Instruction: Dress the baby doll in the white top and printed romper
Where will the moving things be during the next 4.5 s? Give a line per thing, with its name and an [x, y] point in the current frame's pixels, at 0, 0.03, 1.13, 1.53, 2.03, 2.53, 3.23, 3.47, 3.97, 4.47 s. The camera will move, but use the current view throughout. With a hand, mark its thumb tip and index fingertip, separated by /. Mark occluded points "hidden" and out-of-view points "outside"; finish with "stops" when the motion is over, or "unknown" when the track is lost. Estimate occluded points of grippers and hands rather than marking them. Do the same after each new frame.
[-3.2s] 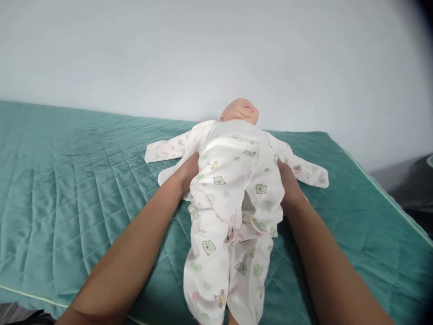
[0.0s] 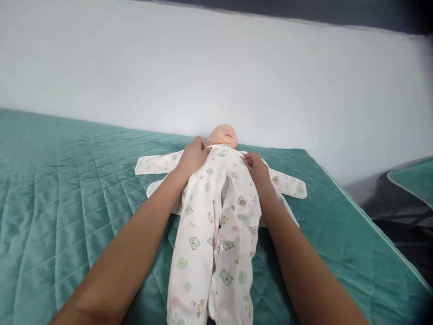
printed white romper: [217, 227] [218, 229] [216, 211] [214, 216] [214, 225] [215, 216] [215, 224] [215, 224] [216, 219] [218, 223]
left hand: [211, 146]/[207, 149] [212, 146]/[208, 149] [185, 166]/[193, 163] [166, 308]/[180, 292] outside outside outside outside [172, 227]/[180, 221] [195, 214]/[200, 207]
right hand: [242, 155]/[244, 162] [242, 156]/[243, 162] [252, 218]/[250, 202] outside/[206, 319] outside outside/[241, 318] outside [273, 321]/[264, 311] [242, 222]/[237, 220] [244, 228]/[234, 222]

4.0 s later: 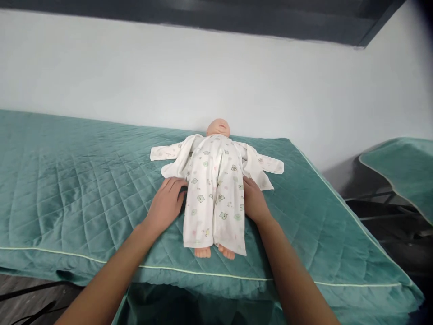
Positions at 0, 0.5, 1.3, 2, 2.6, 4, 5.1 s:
white long-sleeved baby top: [217, 154] [217, 154] [217, 154] [215, 157] [215, 166] [217, 178] [219, 180]
printed white romper: [215, 190] [216, 189] [213, 193] [215, 202] stops
left hand: [184, 192]/[189, 188] [200, 185]/[203, 181] [187, 188]/[188, 188] [167, 172]/[170, 163] [191, 158]/[187, 157] [215, 136]/[215, 140] [220, 134]/[221, 130]
right hand: [234, 190]/[231, 189] [235, 192]/[228, 190] [240, 200]/[233, 202] [264, 175]/[270, 179] [240, 159]/[237, 161] [228, 135]/[224, 135] [226, 133]/[222, 134]

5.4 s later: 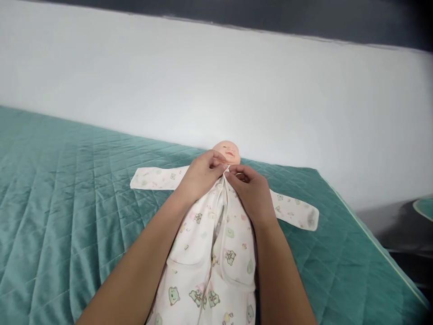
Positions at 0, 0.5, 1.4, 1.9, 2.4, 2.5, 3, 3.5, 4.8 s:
left hand: [229, 165]/[228, 162] [228, 170]/[228, 161] [222, 167]/[232, 167] [216, 168]/[228, 171] [219, 187]/[220, 189] [218, 193]/[218, 193] [226, 189]/[227, 191] [223, 191]/[223, 189] [219, 205]/[216, 209]
right hand: [228, 172]/[228, 171] [225, 176]/[228, 172] [233, 173]/[230, 170] [238, 173]/[230, 171] [220, 198]/[229, 204] [224, 197]/[228, 202] [232, 193]/[229, 191] [223, 201]/[225, 191] [230, 226]/[235, 235]

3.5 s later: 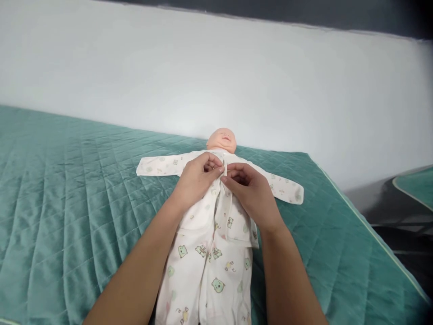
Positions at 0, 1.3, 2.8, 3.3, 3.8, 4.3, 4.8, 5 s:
left hand: [223, 168]/[223, 167] [220, 178]/[217, 183] [221, 193]/[219, 192] [222, 194]/[218, 192] [222, 196]/[220, 189] [220, 195]/[219, 187] [217, 197]/[217, 188] [217, 199]/[218, 190]
right hand: [224, 175]/[225, 169] [230, 195]/[234, 202] [219, 187]/[228, 202] [225, 178]/[228, 192] [223, 178]/[227, 192] [223, 179]/[226, 192] [215, 191]/[222, 191] [217, 190]/[221, 190]

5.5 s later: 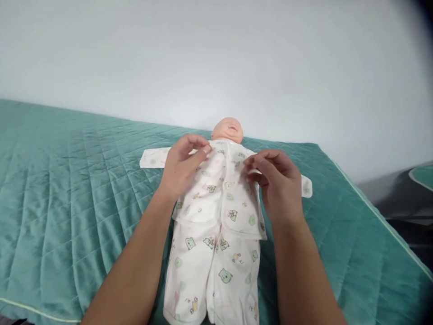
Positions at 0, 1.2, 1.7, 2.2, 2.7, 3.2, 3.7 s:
left hand: [212, 148]/[211, 148] [227, 156]/[231, 145] [218, 158]/[233, 159] [213, 157]/[230, 152] [208, 153]/[221, 147] [158, 277]/[172, 262] [168, 319]/[172, 294]

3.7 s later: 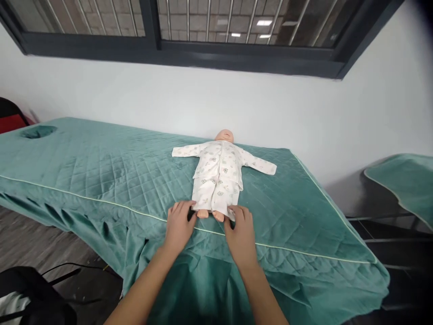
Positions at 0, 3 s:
printed white romper: [215, 192] [223, 187]
left hand: [195, 212]/[196, 204] outside

